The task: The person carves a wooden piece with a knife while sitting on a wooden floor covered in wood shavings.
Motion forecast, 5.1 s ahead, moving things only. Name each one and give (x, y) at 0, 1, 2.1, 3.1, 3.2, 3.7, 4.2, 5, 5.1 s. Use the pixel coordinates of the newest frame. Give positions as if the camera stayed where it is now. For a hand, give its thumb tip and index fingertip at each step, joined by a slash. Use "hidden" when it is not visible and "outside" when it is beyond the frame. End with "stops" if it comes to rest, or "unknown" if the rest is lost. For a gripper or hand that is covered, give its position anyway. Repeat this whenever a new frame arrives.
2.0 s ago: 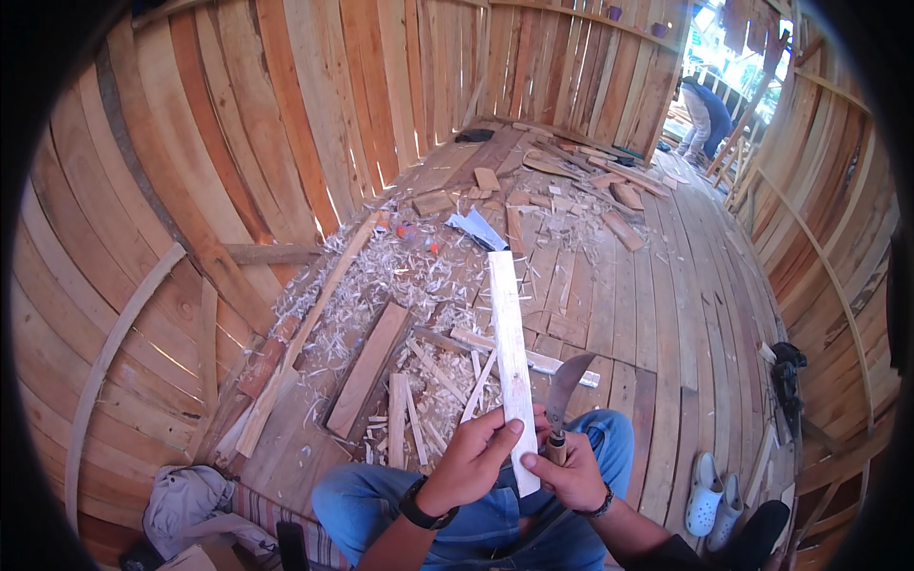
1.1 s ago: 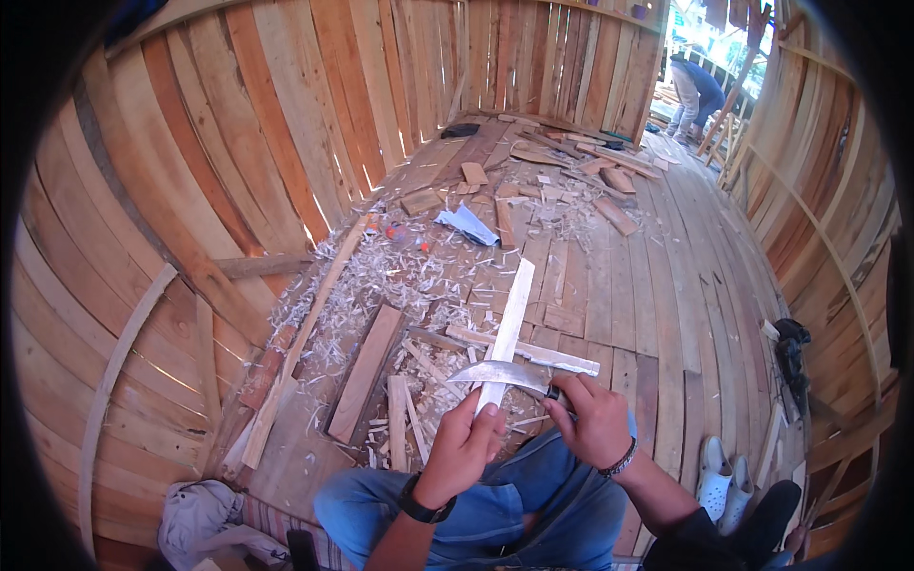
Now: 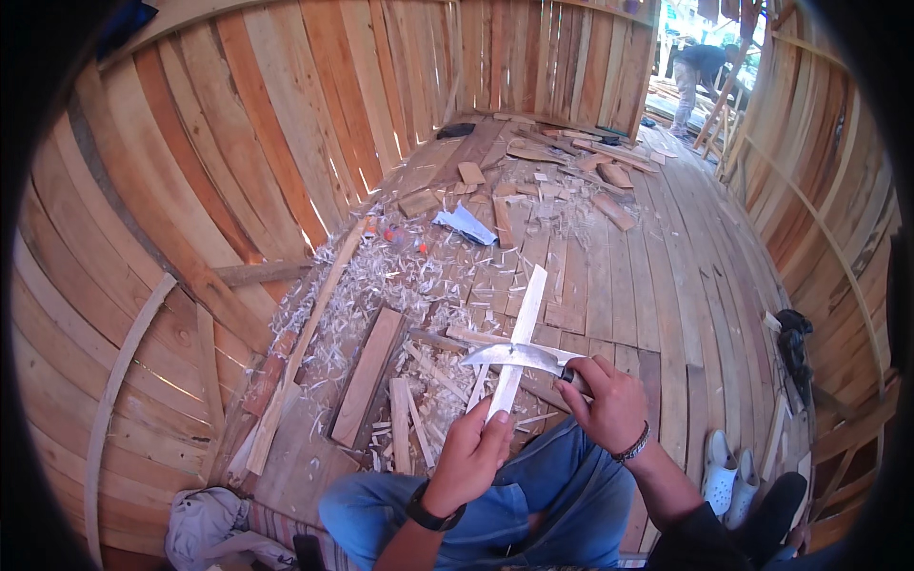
pale flat wooden slat: (514, 363) (515, 364) (516, 370) (516, 368) (513, 368) (522, 367) (519, 372) (522, 406) (522, 406)
curved-blade knife: (544, 363) (526, 390) (549, 369) (551, 354) (546, 356) (558, 349) (579, 352) (552, 340) (552, 341)
left hand: (503, 413)/(511, 426) (505, 415)/(514, 424) (505, 421)/(518, 406) (508, 414)/(516, 425) (506, 413)/(513, 426) (511, 417)/(521, 421) (506, 418)/(514, 420) (508, 428)/(529, 420) (510, 427)/(531, 421)
right hand: (553, 396)/(564, 379) (551, 403)/(563, 386) (559, 398)/(576, 389) (557, 379)/(580, 375) (552, 383)/(574, 378) (565, 371)/(587, 367) (555, 390)/(580, 368) (572, 350)/(566, 331) (575, 346)/(568, 331)

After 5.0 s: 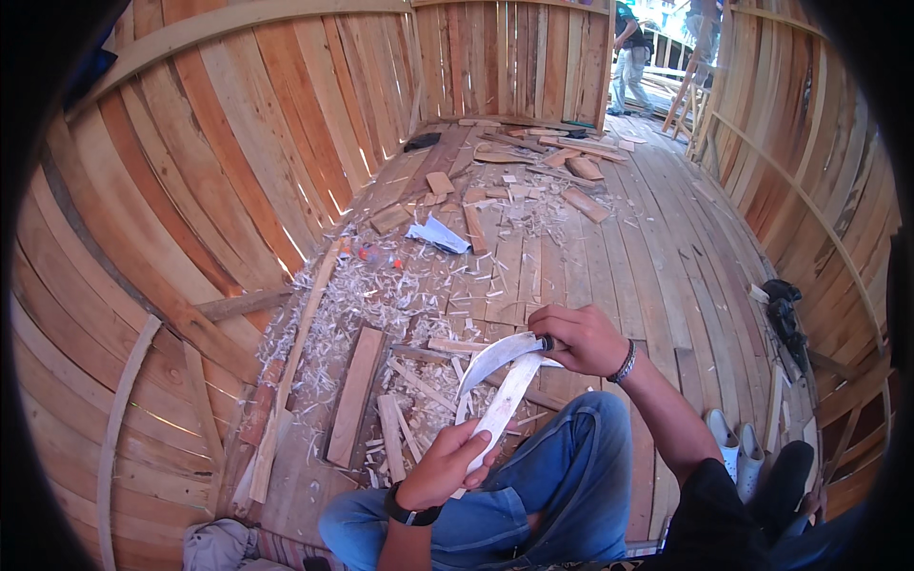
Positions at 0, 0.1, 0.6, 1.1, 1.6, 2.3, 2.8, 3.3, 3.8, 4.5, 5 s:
pale flat wooden slat: (500, 413) (500, 412) (507, 408) (511, 395) (488, 379) (489, 378) (491, 378) (501, 381) (504, 372) (455, 355) (429, 375)
curved-blade knife: (523, 344) (523, 345) (524, 304) (563, 271) (558, 302) (528, 354) (532, 358) (549, 329) (589, 301) (482, 282) (452, 354)
left hand: (488, 435)/(510, 425) (489, 434)/(512, 426) (500, 425)/(525, 415) (501, 424)/(523, 414) (479, 416)/(498, 403) (485, 425)/(499, 411) (488, 427)/(502, 415) (496, 429)/(510, 418) (486, 429)/(508, 417) (455, 366)/(474, 366) (430, 384)/(430, 369)
right hand: (545, 352)/(536, 334) (547, 347)/(538, 333) (534, 323)/(539, 314) (556, 276)/(557, 285) (553, 327)/(565, 326) (556, 363)/(561, 343) (557, 369)/(565, 349) (563, 364)/(571, 345) (582, 330)/(575, 340) (477, 308)/(479, 311) (461, 365)/(470, 357)

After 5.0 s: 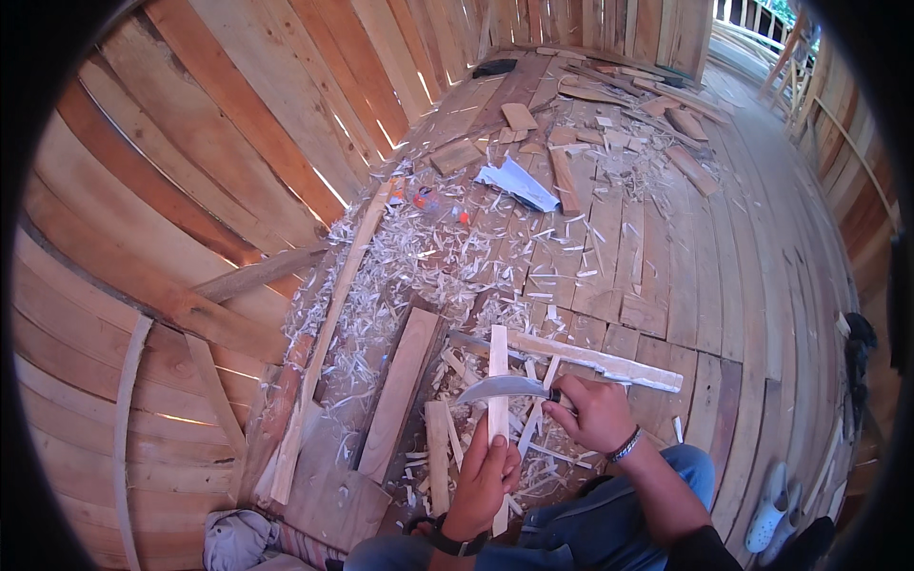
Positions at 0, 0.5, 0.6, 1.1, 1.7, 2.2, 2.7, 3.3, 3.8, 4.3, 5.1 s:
pale flat wooden slat: (498, 421) (500, 424) (501, 427) (513, 425) (497, 430) (506, 424) (505, 433) (511, 438) (506, 432) (541, 420) (546, 419)
curved-blade knife: (534, 388) (535, 379) (532, 389) (540, 370) (518, 398) (540, 369) (535, 379) (541, 366) (535, 384) (584, 317) (600, 317)
left hand: (500, 439)/(500, 408) (503, 436)/(507, 412) (505, 436)/(509, 413) (512, 437)/(521, 419) (506, 436)/(515, 425) (509, 435)/(516, 422) (513, 440)/(516, 417) (521, 434)/(524, 412) (516, 434)/(510, 409) (545, 448)/(527, 409) (545, 453)/(530, 412)
right hand: (545, 409)/(559, 396) (547, 400)/(562, 389) (545, 403)/(559, 392) (538, 405)/(557, 396) (532, 414)/(556, 405) (540, 395)/(562, 387) (542, 397)/(556, 388) (548, 387)/(566, 384) (544, 401)/(557, 393) (581, 341)/(564, 353) (575, 350)/(576, 354)

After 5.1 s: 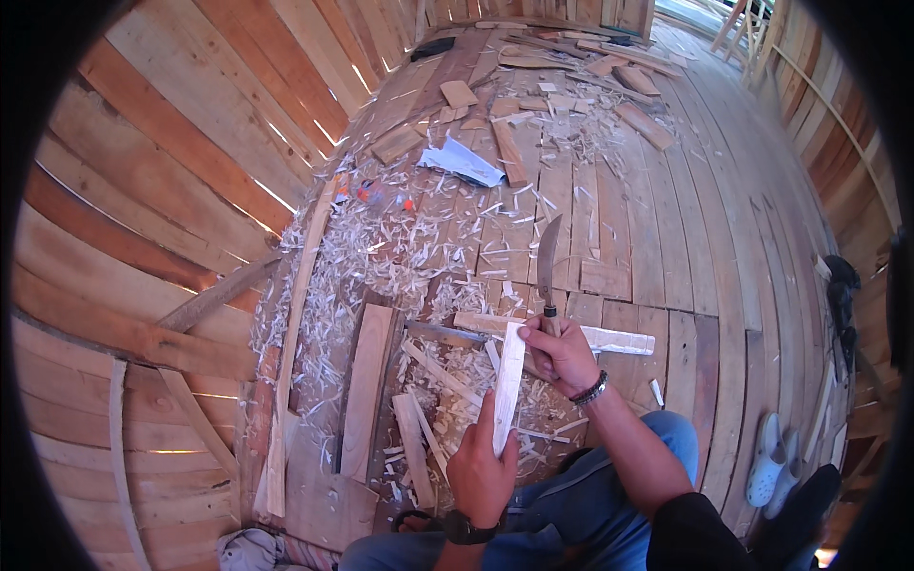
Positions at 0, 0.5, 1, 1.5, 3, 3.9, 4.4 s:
pale flat wooden slat: (504, 404) (495, 398) (492, 398) (503, 407) (494, 430) (466, 433) (462, 436)
curved-blade knife: (547, 291) (532, 301) (517, 311) (538, 301) (514, 330) (489, 387) (494, 371)
left hand: (510, 438)/(487, 399) (502, 428)/(486, 402) (493, 426)/(484, 400) (491, 430)/(514, 409) (483, 422)/(497, 418) (456, 424)/(463, 419) (460, 424)/(466, 408)
right hand: (525, 329)/(527, 332) (511, 347)/(515, 345) (502, 365)/(508, 362) (513, 350)/(519, 348) (498, 381)/(501, 373) (506, 405)/(513, 388) (509, 392)/(519, 380)

